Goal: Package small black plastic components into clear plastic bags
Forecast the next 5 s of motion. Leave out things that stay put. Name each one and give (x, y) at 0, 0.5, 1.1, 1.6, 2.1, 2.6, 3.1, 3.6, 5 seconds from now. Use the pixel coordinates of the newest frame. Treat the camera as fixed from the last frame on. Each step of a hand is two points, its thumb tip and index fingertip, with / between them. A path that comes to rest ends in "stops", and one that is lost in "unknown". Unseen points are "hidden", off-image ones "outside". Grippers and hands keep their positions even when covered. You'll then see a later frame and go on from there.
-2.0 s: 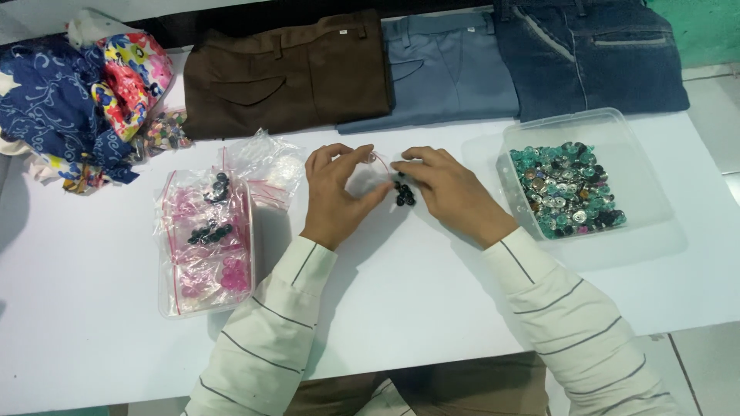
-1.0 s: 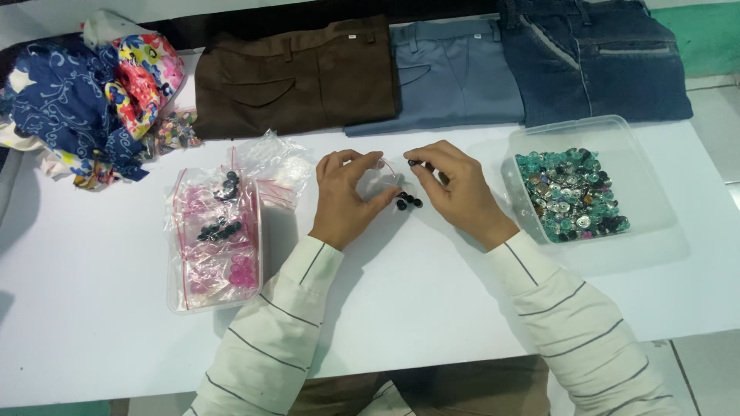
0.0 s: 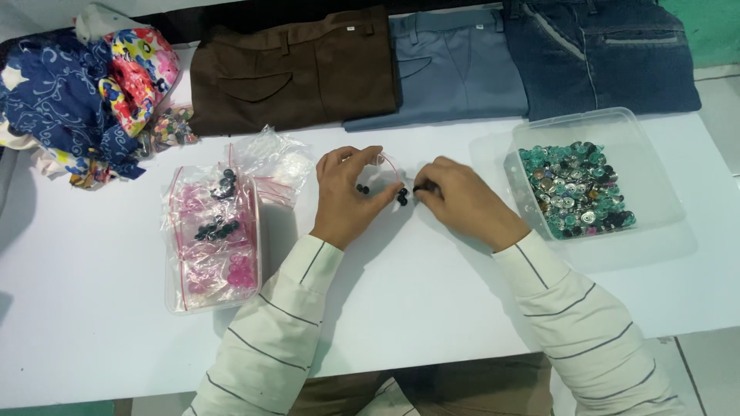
small clear zip bag: (375, 177) (370, 172) (366, 173) (369, 176) (367, 173) (383, 181) (349, 164) (378, 178) (393, 180)
left hand: (400, 187)/(381, 149) (395, 176)/(373, 145) (393, 174)/(370, 145) (395, 178)/(374, 148) (392, 178)/(372, 146) (402, 191)/(387, 152) (374, 158)/(345, 133) (401, 184)/(381, 148) (377, 168)/(379, 172)
right hand: (420, 194)/(416, 186) (415, 163)/(413, 150) (390, 209)/(410, 191) (409, 198)/(408, 195) (413, 183)/(413, 175) (419, 176)/(416, 168) (411, 180)/(401, 167) (419, 167)/(410, 159) (394, 204)/(407, 184)

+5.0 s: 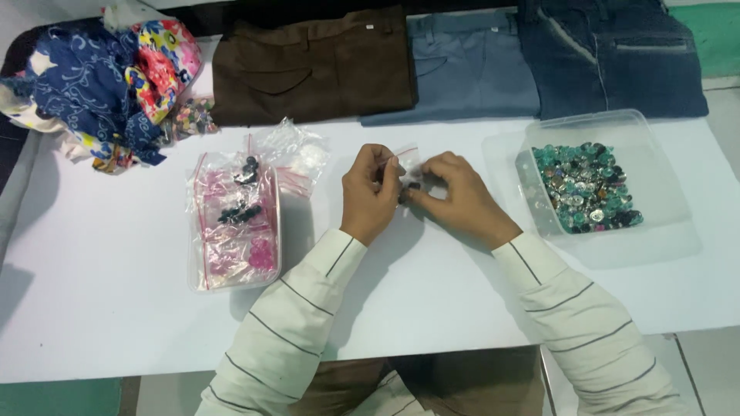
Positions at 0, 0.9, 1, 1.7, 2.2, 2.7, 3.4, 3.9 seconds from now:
small clear zip bag: (406, 173) (263, 221) (246, 228) (235, 239) (237, 246) stops
left hand: (392, 161)/(394, 164) (224, 233)/(208, 215) (207, 242)/(191, 224) (209, 242)/(207, 239) (202, 290)/(188, 281) (357, 251)/(324, 231) (308, 261)/(322, 259) (437, 216)/(449, 207)
right hand: (406, 197)/(419, 178) (284, 216)/(281, 196) (265, 220)/(261, 202) (243, 225)/(244, 214) (263, 226)/(259, 211) (416, 206)/(422, 193) (432, 200)/(434, 187) (446, 213)/(442, 197)

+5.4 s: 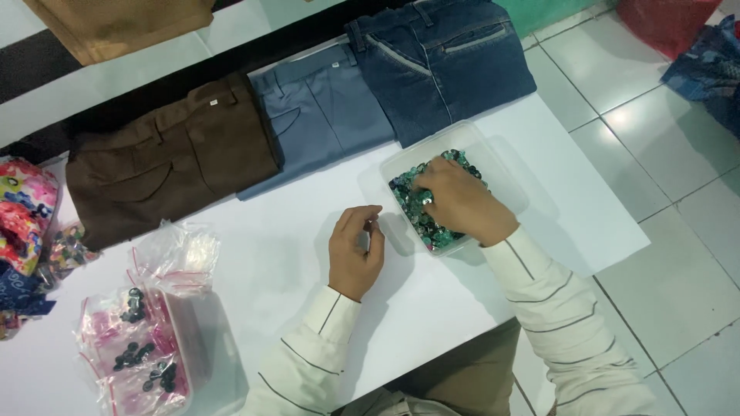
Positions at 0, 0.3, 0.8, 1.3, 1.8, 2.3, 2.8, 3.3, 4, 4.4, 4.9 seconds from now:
left hand: (373, 226)/(382, 209) (375, 225)/(383, 210) (372, 224)/(380, 211) (372, 226)/(379, 213) (426, 204)/(419, 181) (421, 195)/(424, 185) (403, 205)/(409, 193) (410, 207)/(416, 193) (411, 198)/(416, 187) (416, 197)/(421, 186) (366, 205)/(366, 190)
right hand: (428, 205)/(417, 186) (463, 190)/(455, 173) (459, 179)/(452, 172) (448, 176)/(440, 173) (433, 181)/(438, 177) (467, 196)/(466, 189) (447, 190)/(443, 186) (450, 192)/(453, 198) (453, 182)/(446, 180) (442, 187)/(438, 192) (386, 193)/(378, 191)

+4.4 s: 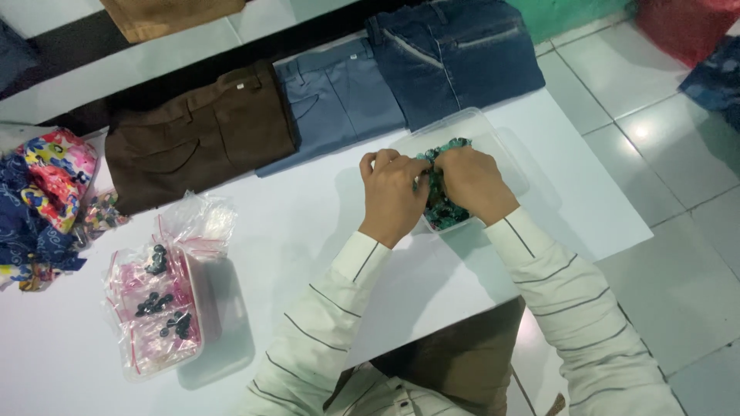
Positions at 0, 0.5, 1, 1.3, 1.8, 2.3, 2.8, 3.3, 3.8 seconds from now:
small black button: hidden (376, 173) (307, 200) stops
left hand: (422, 178)/(427, 167) (374, 180)/(374, 165) (304, 211)/(303, 200) (306, 211)/(302, 196) (381, 182)/(384, 169) (461, 189)/(463, 186) (484, 168)/(488, 158) (459, 172)/(466, 164) (456, 174)/(459, 177)
right hand: (447, 171)/(444, 176) (393, 167)/(385, 165) (319, 197)/(312, 199) (315, 205)/(309, 204) (397, 171)/(392, 164) (496, 185)/(496, 187) (498, 151)/(491, 152) (495, 173)/(488, 176) (492, 172)/(492, 180)

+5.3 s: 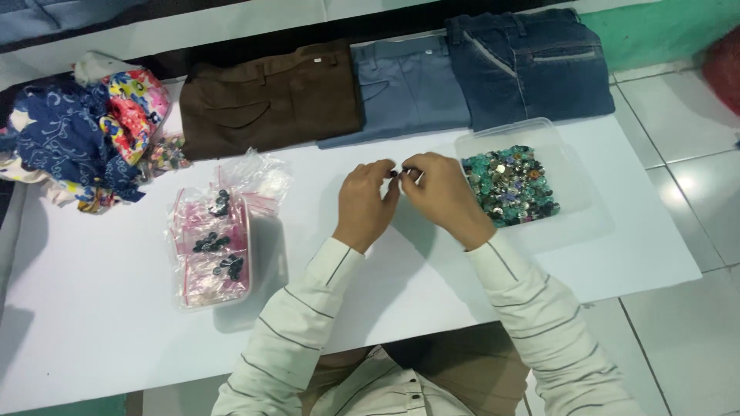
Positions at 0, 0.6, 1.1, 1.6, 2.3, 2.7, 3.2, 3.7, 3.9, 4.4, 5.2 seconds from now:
small black button: (393, 174) (363, 187) hidden hidden hidden hidden hidden hidden hidden hidden hidden
small black button: (406, 171) (370, 183) hidden hidden hidden hidden hidden hidden hidden hidden hidden
left hand: (393, 182)/(394, 167) (364, 194)/(357, 183) (361, 192)/(360, 183) (384, 213)/(379, 193) (480, 206)/(485, 197) (492, 190)/(495, 185) (505, 190)/(518, 176) (505, 180)/(512, 173) (487, 183)/(488, 181) (487, 174)/(487, 172) (480, 168)/(486, 165)
right hand: (406, 176)/(401, 169) (376, 186)/(377, 178) (377, 183)/(373, 178) (407, 220)/(400, 204) (523, 186)/(514, 198) (555, 176)/(537, 152) (568, 173)/(560, 134) (566, 175)/(559, 136) (566, 175)/(558, 138) (568, 173)/(564, 133) (538, 182)/(528, 183)

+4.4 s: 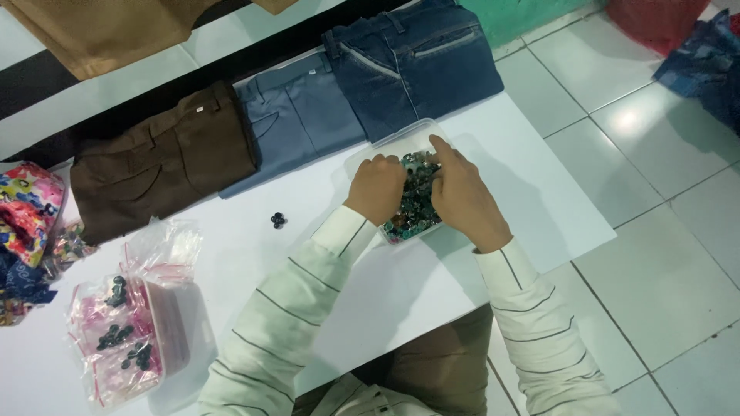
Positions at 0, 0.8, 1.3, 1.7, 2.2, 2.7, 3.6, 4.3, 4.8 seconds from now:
left hand: (390, 185)/(390, 182) (376, 183)/(383, 178) (370, 189)/(372, 182) (380, 190)/(383, 189) (382, 184)/(385, 181) (381, 184)/(385, 180) (383, 194)/(388, 192) (381, 190)/(384, 180) (300, 225)/(298, 216)
right hand: (444, 178)/(433, 138) (425, 189)/(421, 190) (424, 174)/(417, 167) (409, 160)/(413, 154) (411, 164)/(408, 163) (416, 179)/(410, 177) (425, 185)/(413, 183) (399, 183)/(393, 181) (304, 220)/(294, 216)

